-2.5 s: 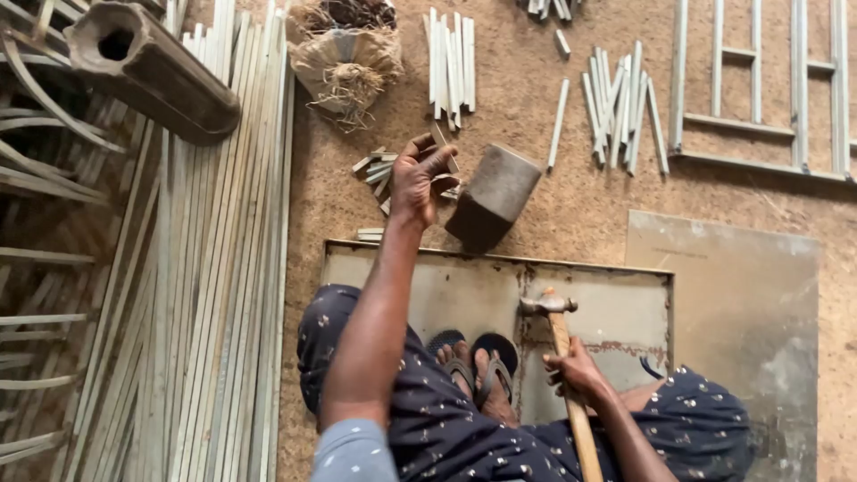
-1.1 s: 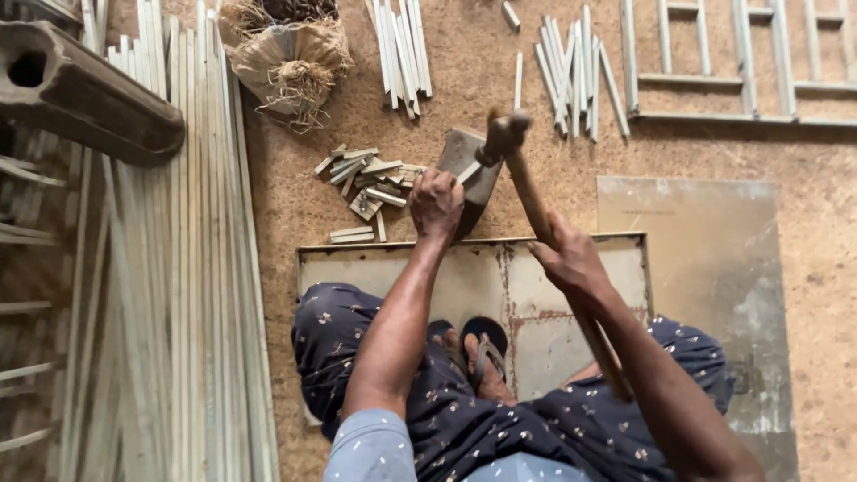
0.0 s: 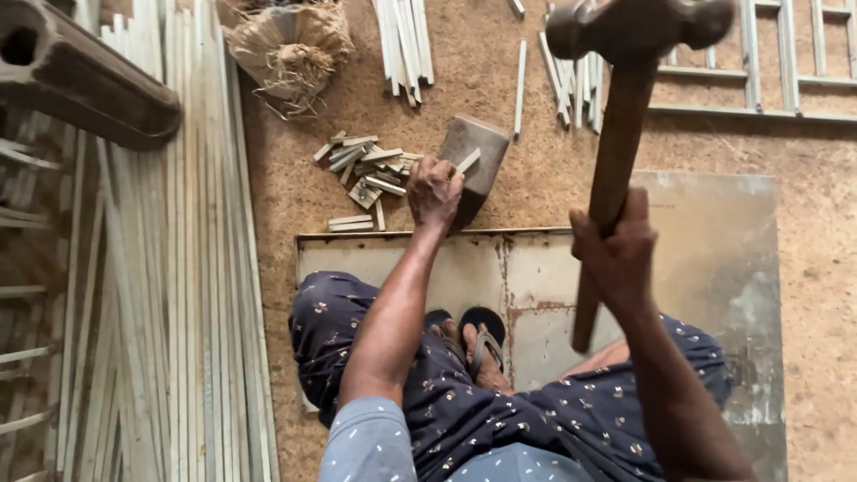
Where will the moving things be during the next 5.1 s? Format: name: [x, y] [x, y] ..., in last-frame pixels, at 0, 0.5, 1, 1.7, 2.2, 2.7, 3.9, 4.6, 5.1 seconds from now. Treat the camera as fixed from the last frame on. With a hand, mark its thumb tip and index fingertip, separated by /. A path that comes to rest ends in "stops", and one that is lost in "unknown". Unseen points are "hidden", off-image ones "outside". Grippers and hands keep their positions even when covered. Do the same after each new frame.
ball-peen hammer with wooden handle: [619, 141] [568, 215] [527, 199] [553, 354] [553, 344] [622, 161] [562, 256] [584, 277] [527, 213]
short flat metal strip: [465, 165] [461, 163] [460, 158] [448, 157] [461, 161] [464, 161] [471, 166] [467, 156] [462, 164]
left hand: [457, 175]/[451, 175] [453, 171]/[449, 171] [452, 174]/[449, 173] [454, 157]/[448, 153] [447, 162]/[445, 164] [458, 169]/[449, 169] [464, 167]/[457, 161] [468, 159]/[464, 159] [468, 162]/[464, 159]
right hand: [573, 214]/[595, 204] [545, 258]/[557, 230] [540, 228]/[547, 211] [539, 358]/[542, 353] [540, 352]/[544, 346] [570, 216]/[593, 198] [545, 286]/[556, 261] [562, 325]/[575, 313] [525, 265]/[540, 222]

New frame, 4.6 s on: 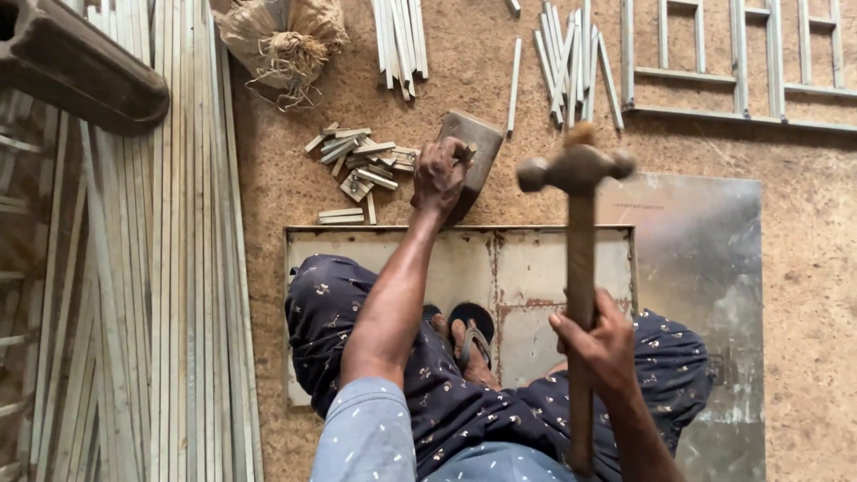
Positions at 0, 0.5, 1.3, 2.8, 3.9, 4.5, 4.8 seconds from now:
ball-peen hammer with wooden handle: [581, 274] [525, 210] [548, 327] [552, 316] [540, 330] [543, 326] [620, 213]
short flat metal strip: [466, 153] [461, 161] [452, 174] hidden hidden hidden hidden
short flat metal strip: hidden hidden hidden hidden [435, 166] [464, 151] [466, 150]
left hand: [467, 156]/[462, 156] [467, 159]/[462, 156] [468, 190]/[456, 180] [378, 175]/[376, 172] [438, 176]/[430, 177] [457, 170]/[451, 162] [459, 166]/[452, 162]
right hand: [559, 322]/[571, 310] [522, 261]/[538, 219] [539, 345]/[542, 339] [545, 339]/[564, 305] [523, 339]/[538, 328] [531, 347]/[536, 340] [588, 291]/[606, 277]

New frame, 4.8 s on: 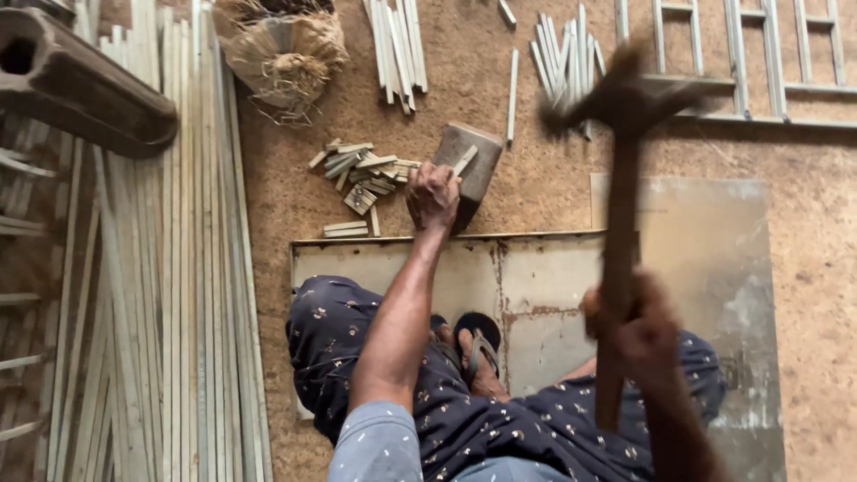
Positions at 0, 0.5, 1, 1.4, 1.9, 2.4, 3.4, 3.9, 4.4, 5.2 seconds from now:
ball-peen hammer with wooden handle: [621, 228] [555, 225] [732, 157] [551, 196] [560, 300] [550, 350] [755, 214] [550, 213] [537, 229] [536, 221]
short flat metal strip: [463, 162] [467, 163] [461, 161] [461, 159] [459, 162] [460, 142] [459, 167] [456, 163] [458, 165] [459, 158]
left hand: [457, 178]/[450, 174] [449, 169]/[449, 177] [454, 171]/[447, 174] [455, 171]/[449, 177] [452, 179]/[444, 172] [469, 140]/[459, 129] [447, 176]/[441, 174] [444, 174]/[440, 178] [445, 167]/[441, 174] [450, 170]/[446, 171]
right hand: [591, 306]/[608, 292] [533, 265]/[542, 243] [628, 200]/[667, 178] [542, 235]/[553, 212] [547, 313]/[552, 302] [537, 361]/[543, 364] [662, 295]/[688, 272] [540, 255]/[549, 240] [525, 252]/[535, 237] [527, 248]/[539, 225]

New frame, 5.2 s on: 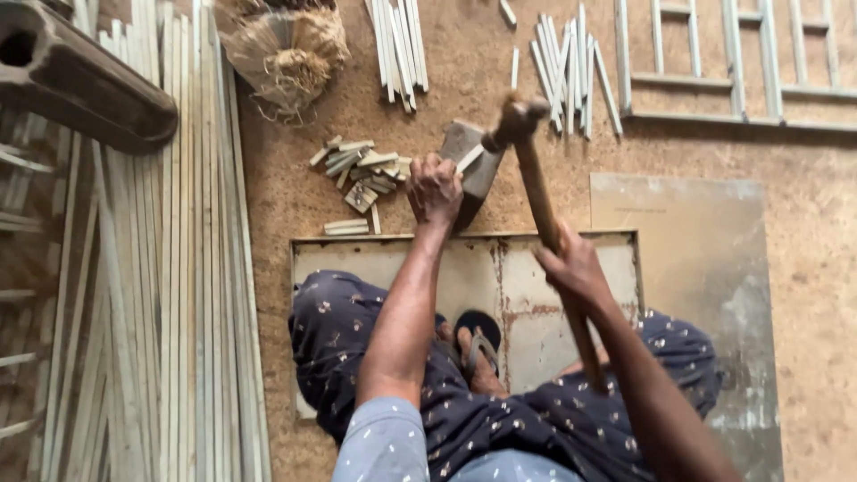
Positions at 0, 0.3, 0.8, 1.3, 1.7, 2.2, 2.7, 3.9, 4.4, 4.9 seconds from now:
ball-peen hammer with wooden handle: [544, 221] [563, 293] [603, 173] [592, 205] [569, 185] [573, 337] [559, 359] [628, 173] [648, 165] [560, 306]
short flat metal strip: [467, 159] [468, 164] [466, 163] [472, 166] [472, 171] [464, 166] [473, 152] [476, 166] [474, 167] [488, 168]
left hand: [458, 171]/[455, 172] [444, 163]/[447, 171] [454, 169]/[451, 170] [458, 178]/[455, 171] [462, 180]/[458, 178] [456, 177]/[450, 171] [485, 152]/[476, 143] [487, 161]/[478, 159] stops
right hand: [535, 248]/[547, 225] [546, 323]/[553, 305] [565, 243]/[584, 234] [565, 271]/[575, 248] [557, 233]/[572, 230] [559, 353]/[562, 349] [547, 365]/[547, 364] [576, 220]/[594, 200] [588, 221]/[618, 194] [540, 306]/[547, 287]

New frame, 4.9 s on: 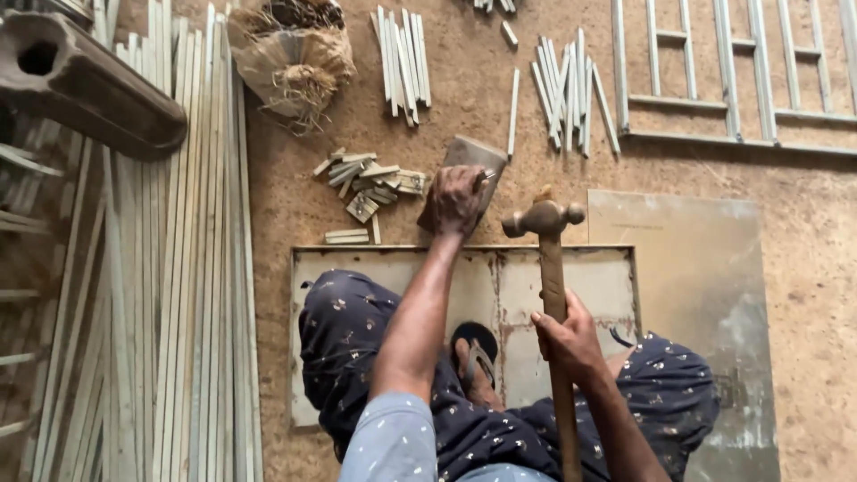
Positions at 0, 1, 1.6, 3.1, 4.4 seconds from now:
ball-peen hammer with wooden handle: [554, 315] [542, 232] [640, 145] [553, 340] [553, 224]
short flat metal strip: [485, 177] [465, 182] [467, 175] hidden outside
left hand: [486, 176]/[478, 170] [456, 188]/[450, 191] [458, 187]/[453, 187] [371, 166]/[360, 145] [469, 151]/[437, 130]
right hand: [534, 314]/[542, 296] [524, 241]/[536, 224] [580, 183]/[605, 178] [539, 348]/[538, 343] [548, 264]/[561, 244]

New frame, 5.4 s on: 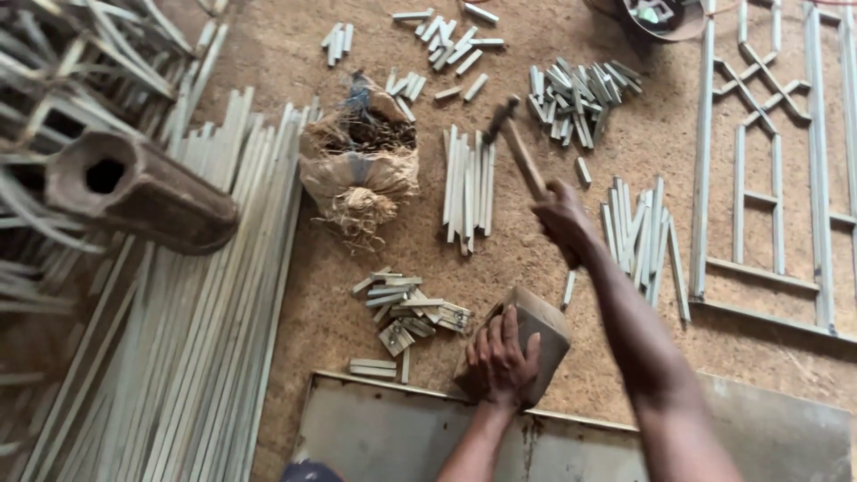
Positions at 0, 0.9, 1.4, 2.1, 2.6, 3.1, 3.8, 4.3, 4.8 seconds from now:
ball-peen hammer with wooden handle: [533, 178] outside outside outside outside outside outside outside outside
short flat metal strip: hidden hidden hidden [468, 315] [515, 367] [524, 365] [524, 365] [534, 368] [525, 351]
left hand: [534, 334]/[509, 306] [425, 364]/[428, 362] [443, 296]/[440, 293] [487, 328]/[486, 309] [526, 372]/[526, 351] [533, 364]/[535, 347] [528, 361]/[532, 348] [526, 358]/[532, 342] [508, 360]/[502, 356]
right hand: [531, 207]/[537, 194] outside unknown

